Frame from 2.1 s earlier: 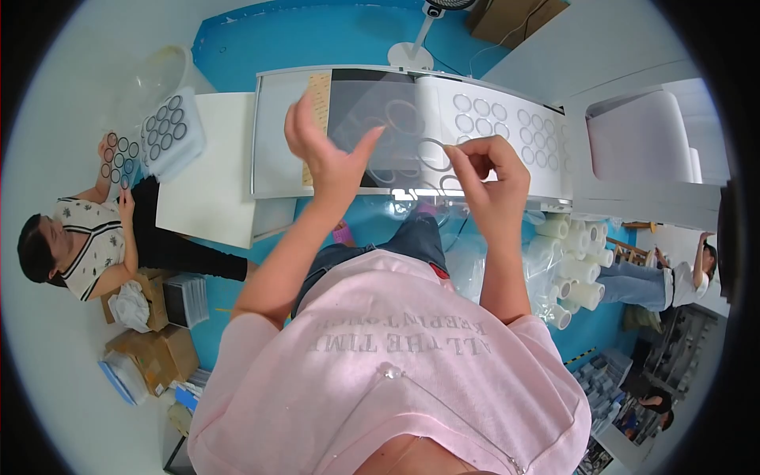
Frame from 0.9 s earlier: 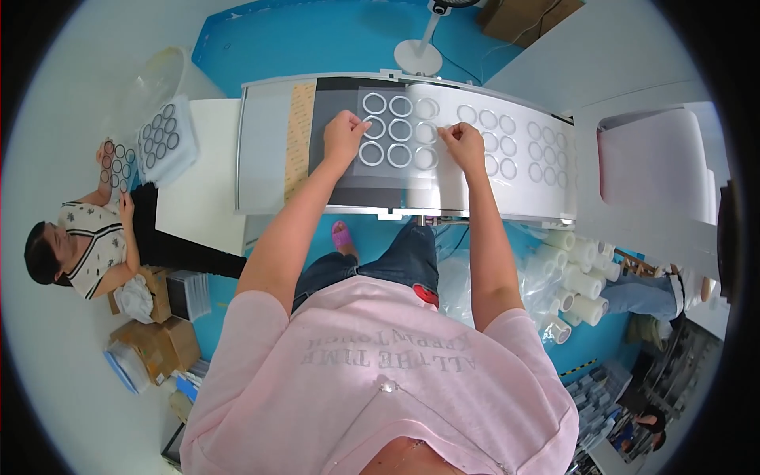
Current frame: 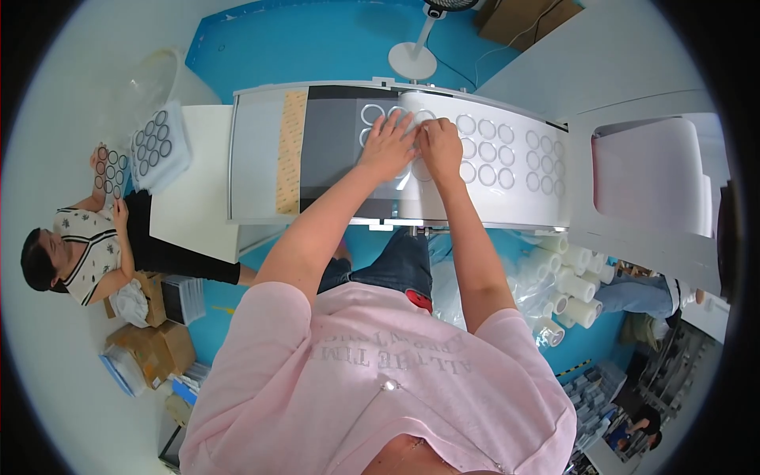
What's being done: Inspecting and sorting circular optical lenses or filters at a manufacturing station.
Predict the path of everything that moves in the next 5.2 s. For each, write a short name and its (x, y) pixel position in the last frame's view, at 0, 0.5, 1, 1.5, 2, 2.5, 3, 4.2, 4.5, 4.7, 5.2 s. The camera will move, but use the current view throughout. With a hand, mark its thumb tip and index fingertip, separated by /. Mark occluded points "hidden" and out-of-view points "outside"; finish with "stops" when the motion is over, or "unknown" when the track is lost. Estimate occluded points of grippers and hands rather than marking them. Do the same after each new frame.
clear sheet of round lenses: (399, 139) (401, 141) (407, 141) (412, 140) (437, 140) stops
clear sheet of round lenses: (110, 171) (110, 171) (110, 171) (110, 171) (110, 171) (110, 171) (110, 171) (327, 149) (293, 190) (306, 180) (316, 203)
left hand: (413, 152)/(417, 126) (393, 151)/(390, 124) (374, 163)/(382, 143) (376, 179)/(385, 160) (309, 214)/(314, 213) (243, 258)/(239, 253) (198, 243)/(202, 249) (272, 179)/(279, 175) (255, 168)/(301, 160) (242, 164)/(298, 151) (216, 187)/(286, 169)
right hand: (425, 132)/(429, 129) (425, 151)/(424, 147) (432, 169)/(425, 158) (420, 205)/(416, 195) (485, 248)/(484, 240) (437, 256)/(435, 240) (397, 270)/(395, 261) (320, 194)/(328, 190) (311, 280)/(304, 271) (351, 225)/(357, 212) (389, 194)/(382, 194)

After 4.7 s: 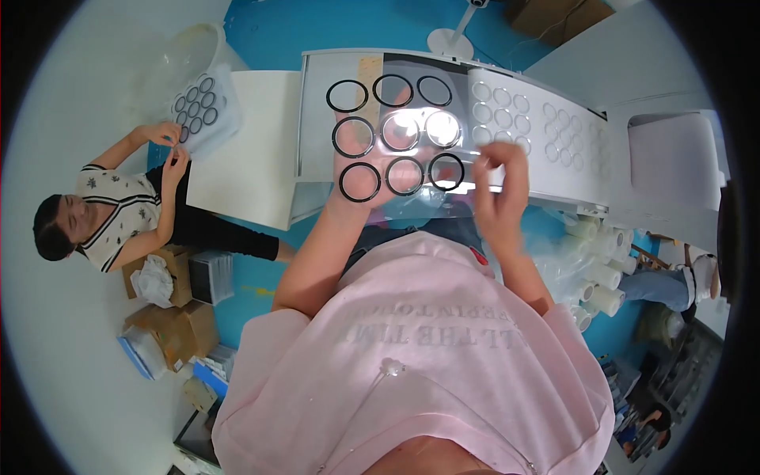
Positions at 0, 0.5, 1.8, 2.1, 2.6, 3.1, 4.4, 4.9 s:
clear sheet of round lenses: (400, 132) (412, 153) (409, 170) (410, 162) (406, 144) (400, 141) (393, 116) (395, 118)
left hand: (349, 101)/(412, 95) (319, 120)/(392, 114) (355, 149)/(363, 151) (356, 140)/(362, 152) (340, 120)/(348, 137) unknown
right hand: (466, 167)/(472, 154) (485, 148)/(476, 149) (468, 169)/(468, 172) (472, 163)/(471, 167) (470, 147)/(468, 149) (471, 142)/(469, 144) (470, 107)/(463, 108) (470, 114)/(465, 112)

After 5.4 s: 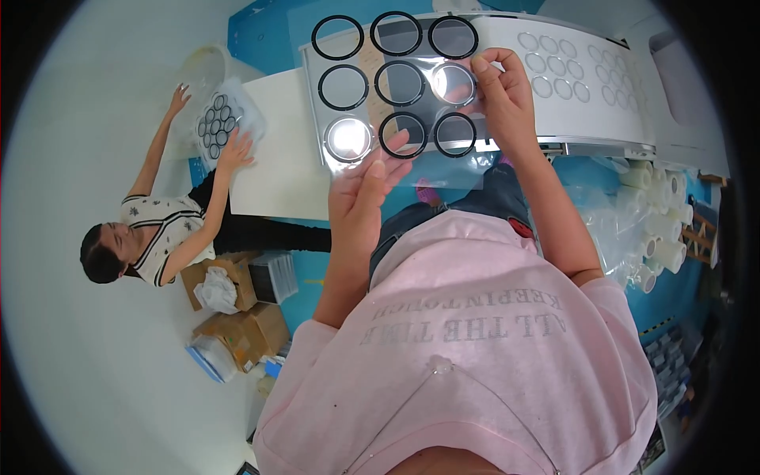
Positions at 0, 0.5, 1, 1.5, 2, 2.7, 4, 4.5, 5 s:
clear sheet of round lenses: (399, 83) (384, 89) (386, 115) (393, 102) (421, 102) (411, 84) (424, 81) (432, 85) (445, 90)
left hand: (375, 162)/(388, 134) (352, 160)/(352, 129) (376, 141)/(372, 115) (368, 122)/(365, 91) (373, 119)/(368, 82) (346, 130)/(338, 99) (355, 127)/(357, 103) (368, 128)/(375, 110) (382, 136)/(391, 116)
right hand: (477, 61)/(472, 60) (457, 79)/(470, 63) (401, 143)/(409, 92) (510, 136)/(507, 86) (498, 89)/(457, 110) (511, 59)/(462, 66) (522, 56)/(475, 57) (529, 61)/(484, 62) (538, 66)/(493, 65)

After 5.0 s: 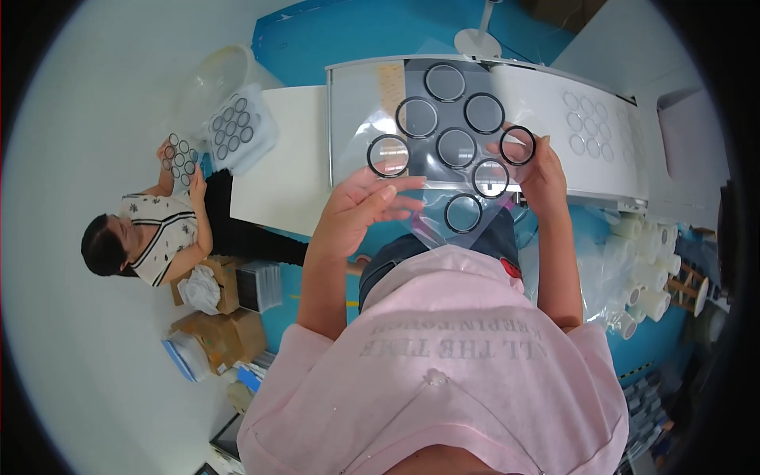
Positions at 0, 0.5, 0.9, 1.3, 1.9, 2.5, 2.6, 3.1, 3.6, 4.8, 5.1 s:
clear sheet of round lenses: (456, 148) (447, 145) (445, 146) (447, 144) (314, 178) (260, 110) (284, 88) (315, 117) (303, 122) stops
left hand: (391, 187)/(401, 165) (392, 185)/(403, 162) (388, 187)/(399, 160) (390, 187)/(400, 156) (331, 186)/(339, 157) (265, 124)/(258, 116) (282, 108)/(278, 101) (305, 147)/(308, 148) (304, 150)/(303, 154) (307, 213)/(309, 214) (345, 240)/(345, 244)
right hand: (547, 133)/(505, 125) (543, 130)/(503, 122) (545, 129)/(503, 117) (549, 128)/(507, 118) (501, 135)/(460, 146) (475, 198)/(461, 212) (485, 208)/(474, 219) (491, 228)/(485, 234) (476, 214)/(475, 217) (494, 208)/(492, 212) (498, 207)/(498, 215)

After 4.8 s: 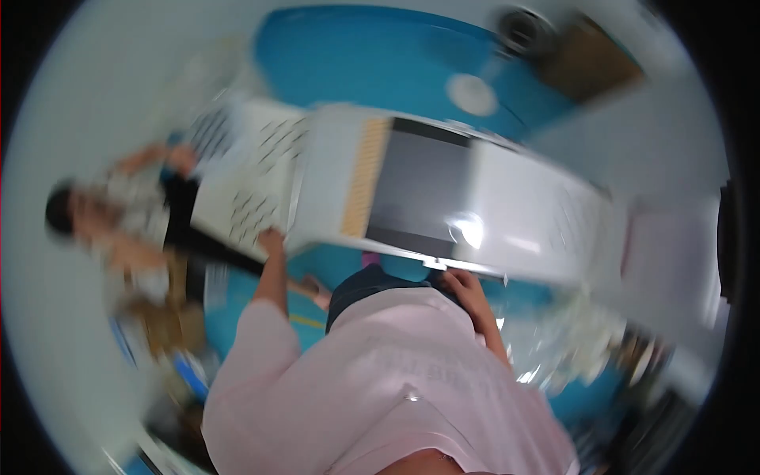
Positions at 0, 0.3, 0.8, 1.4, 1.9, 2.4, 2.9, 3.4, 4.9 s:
clear sheet of round lenses: (253, 216) (253, 216) (263, 215) (242, 230) (398, 233) (453, 251) (450, 236) (449, 225) (515, 242)
left hand: (264, 230)/(265, 231) (295, 263)/(294, 267) (256, 244)/(258, 255) (225, 250)/(228, 249) (331, 243)/(336, 240) (411, 239)/(409, 242) (404, 225)/(407, 235) (395, 219)/(403, 228) (481, 222)/(479, 218)
right hand: (440, 273)/(438, 275) (445, 272)/(443, 278) (445, 283)/(447, 281) (375, 263)/(374, 262) (458, 238)/(442, 239) (511, 271)/(495, 268) (512, 260)/(498, 257) (513, 267)/(523, 242) (547, 260)/(548, 263)

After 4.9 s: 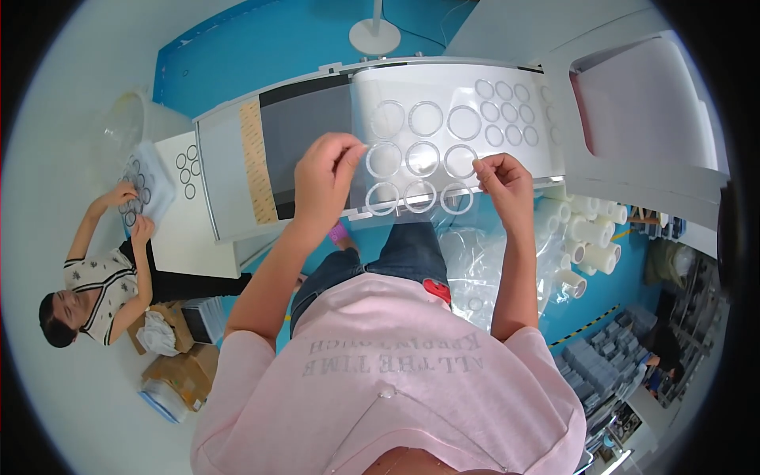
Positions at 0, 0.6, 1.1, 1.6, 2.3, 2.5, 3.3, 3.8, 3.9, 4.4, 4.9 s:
clear sheet of round lenses: (423, 158) (410, 183) (433, 123) stops
left hand: (361, 155)/(358, 151) (362, 163)/(345, 152) (400, 114)/(388, 123) (407, 117)/(398, 97) (405, 131)/(406, 109) (405, 170)/(411, 146) (404, 188)/(400, 175) (323, 238)/(318, 233) (302, 229)/(298, 224) (211, 242)/(213, 240) (201, 200)/(197, 205)
right hand: (476, 163)/(480, 165) (463, 194)/(478, 198) (469, 105)/(479, 113) (456, 103)/(468, 108) (452, 149)/(444, 138) (464, 161)/(453, 150) (450, 210)/(441, 200) (533, 241)/(547, 222) (494, 222)/(500, 204) (361, 251)/(355, 238) (375, 262)/(376, 249)

